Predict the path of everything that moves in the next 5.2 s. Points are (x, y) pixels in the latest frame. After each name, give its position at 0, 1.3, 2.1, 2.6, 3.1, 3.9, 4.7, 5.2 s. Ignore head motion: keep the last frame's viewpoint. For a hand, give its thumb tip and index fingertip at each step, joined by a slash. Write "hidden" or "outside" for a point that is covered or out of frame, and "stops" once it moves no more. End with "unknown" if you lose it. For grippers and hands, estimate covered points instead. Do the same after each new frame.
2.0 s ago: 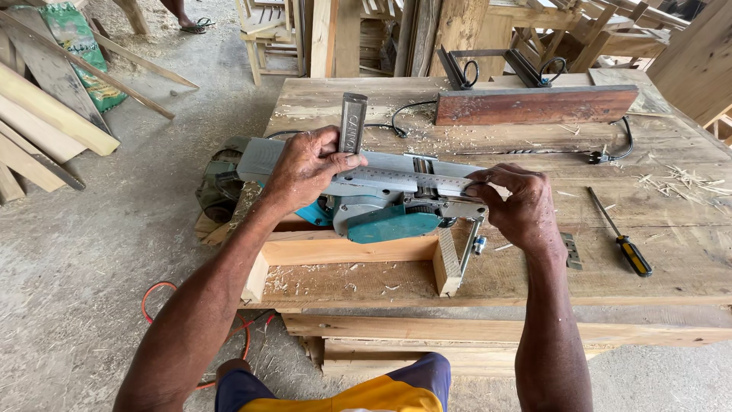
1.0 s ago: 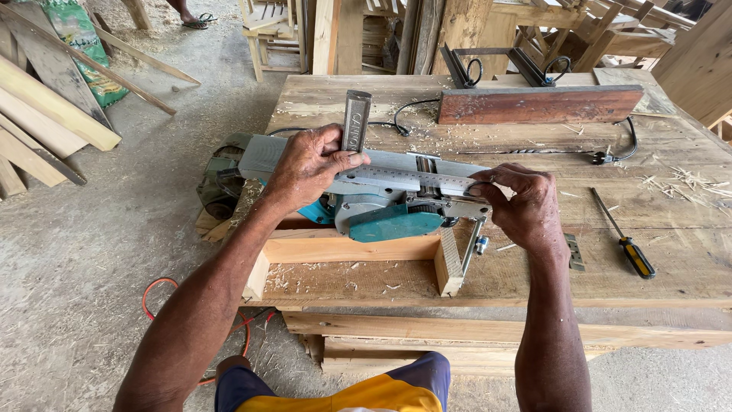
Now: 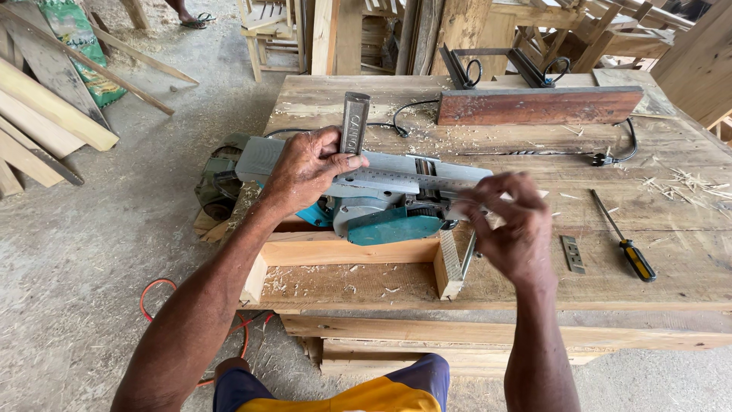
steel try square: (391, 177) (373, 179) (365, 149) (355, 141) (357, 145) (367, 133) (387, 136) (383, 142)
left hand: (362, 167)/(357, 156) (342, 166)/(337, 155) (332, 129)/(334, 122) (325, 124)/(328, 117) (323, 128)/(326, 121) (337, 112)/(337, 107) (353, 119)/(355, 110) (349, 122)/(351, 113)
right hand: (454, 205)/(457, 192) (407, 235)/(408, 213) (397, 231)/(399, 216) (395, 228)/(396, 213) (394, 232)/(393, 216) (407, 212)/(406, 194) (431, 225)/(429, 208) (431, 232)/(429, 215)

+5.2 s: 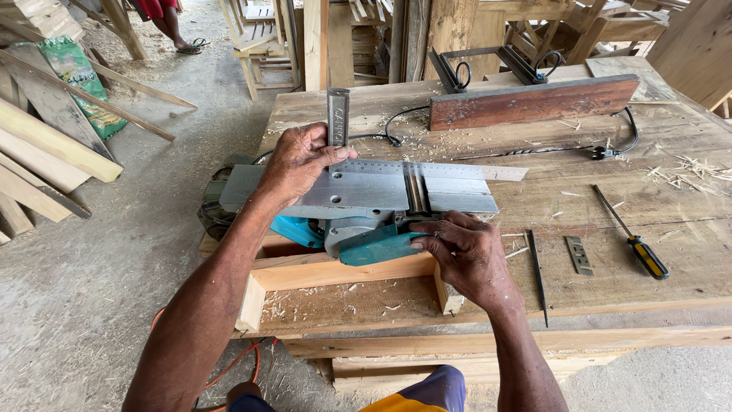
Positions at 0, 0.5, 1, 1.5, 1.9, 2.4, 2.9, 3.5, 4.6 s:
steel try square: (375, 167) (372, 175) (376, 177) (367, 177) (360, 176) (366, 180) (355, 185) (339, 195) (338, 193)
left hand: (345, 153)/(347, 145) (339, 160)/(341, 151) (342, 163)/(343, 157) (332, 162)/(336, 156) (326, 162)/(328, 155) (330, 166)/(332, 159) (318, 171)/(322, 163) (303, 181)/(305, 177) (304, 180)/(304, 175)
right hand: (419, 243)/(416, 228) (418, 243)/(419, 229) (415, 221)/(414, 208) (406, 222)/(404, 206) (399, 222)/(396, 209) (406, 225)/(402, 211) (430, 202)/(432, 188) (439, 204)/(434, 190) (445, 198)/(438, 187)

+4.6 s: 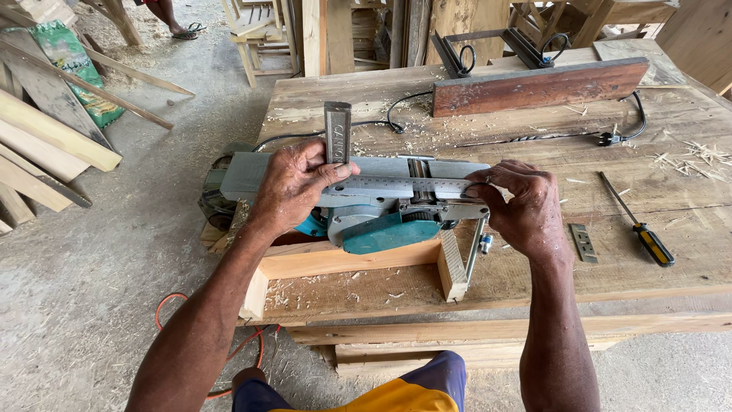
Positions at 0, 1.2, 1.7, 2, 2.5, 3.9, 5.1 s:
steel try square: (377, 183) (381, 196) (377, 207) (370, 211) (364, 217) (349, 195) (341, 177)
left hand: (347, 171)/(346, 167) (350, 182)/(348, 177) (338, 194)/(338, 190) (333, 197)/(333, 191) (327, 203)/(329, 196) (308, 181)/(312, 175) (307, 162)/(309, 154)
right hand: (475, 187)/(469, 177) (479, 200)/(473, 189) (423, 265)/(424, 246) (417, 266)/(417, 246) (413, 275)/(413, 255) (403, 277)/(402, 268) (392, 267)/(388, 255)

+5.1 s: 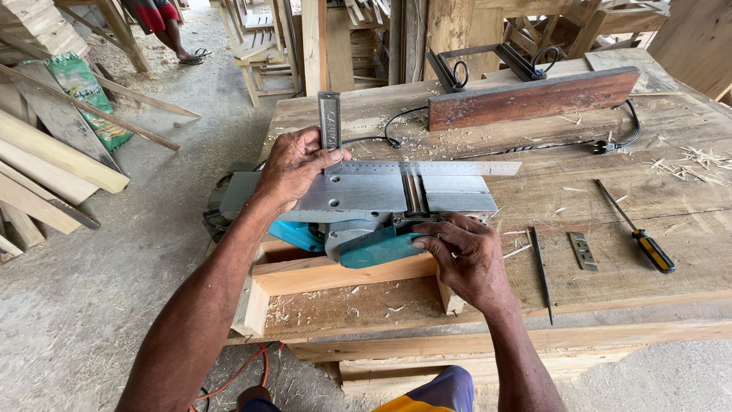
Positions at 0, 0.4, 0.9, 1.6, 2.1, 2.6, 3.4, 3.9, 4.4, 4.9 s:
steel try square: (368, 168) (367, 166) (360, 165) (355, 166) (350, 164) (347, 164) (345, 162) (339, 161) stops
left hand: (339, 156)/(340, 149) (338, 154)/(338, 148) (330, 153)/(331, 145) (324, 154)/(326, 146) (321, 152)/(323, 144) (318, 150)/(319, 145) (315, 149)/(317, 144) (311, 149)/(312, 145) stops
right hand: (420, 241)/(415, 230) (416, 238)/(415, 228) (407, 235)/(404, 227) (399, 235)/(403, 226) (394, 233)/(396, 223) (389, 233)/(390, 220) (393, 231)/(389, 221) (417, 161)/(415, 151) (417, 160)/(409, 155) (418, 160)/(412, 156)

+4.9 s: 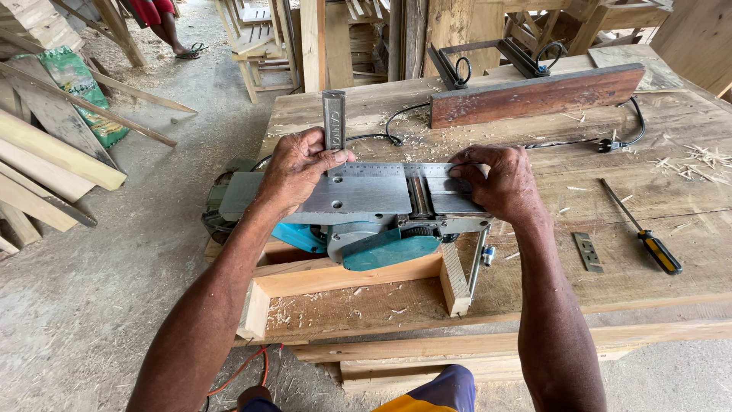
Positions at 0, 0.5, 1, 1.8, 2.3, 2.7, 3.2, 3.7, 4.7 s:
steel try square: (373, 169) (373, 170) (372, 169) (368, 197) (370, 197) (371, 196) (371, 193) (370, 213) (536, 223)
left hand: (344, 156)/(345, 152) (345, 158)/(345, 154) (342, 158)/(341, 154) (333, 184)/(336, 177) (332, 185)/(334, 179) (327, 183)/(331, 179) (328, 184)/(330, 178) (371, 209)/(373, 200) (356, 276)/(362, 262)
right hand: (459, 168)/(452, 163) (458, 170)/(451, 165) (455, 168)/(449, 163) (461, 195)/(452, 185) (413, 248)/(413, 231) (409, 243)/(406, 229) (409, 243)/(407, 226) (502, 243)/(511, 212) (473, 257)/(477, 242)

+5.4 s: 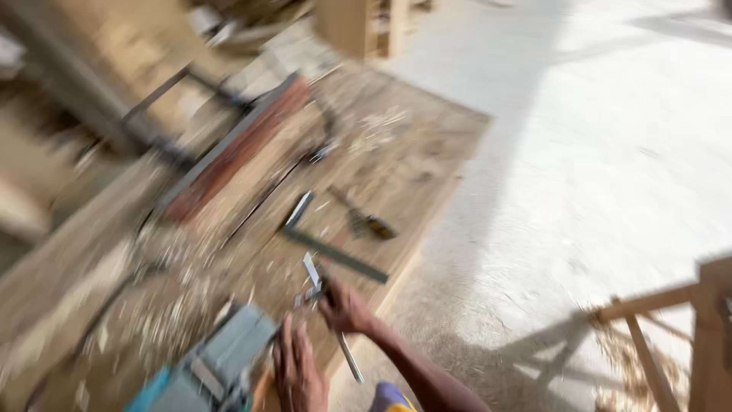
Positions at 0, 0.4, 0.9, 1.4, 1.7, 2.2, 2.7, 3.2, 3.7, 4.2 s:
chrome sliding T-bar wrench: (339, 335) (379, 322) (505, 310) (454, 398) (446, 371) (429, 333) (445, 348) (442, 346) (409, 311) (383, 336)
small chrome socket: hidden hidden (366, 327) (349, 280) (351, 276) (357, 271) stops
left hand: (303, 349)/(301, 317) (371, 308)/(370, 295) (362, 316)/(356, 319) (351, 278)/(345, 270) (350, 272)/(341, 253) (336, 331)/(322, 307) (342, 331)/(318, 307) (317, 325)/(302, 313) (326, 321)/(318, 308) (369, 359)/(369, 337)
right hand: (326, 297)/(324, 292) (386, 328)/(387, 334) (506, 293)/(494, 293) (462, 384)/(452, 392) (445, 362)/(432, 365) (422, 319)/(412, 330) (441, 334)/(435, 342) (430, 341)/(426, 350) (399, 315)/(399, 325) (387, 333)/(379, 337)

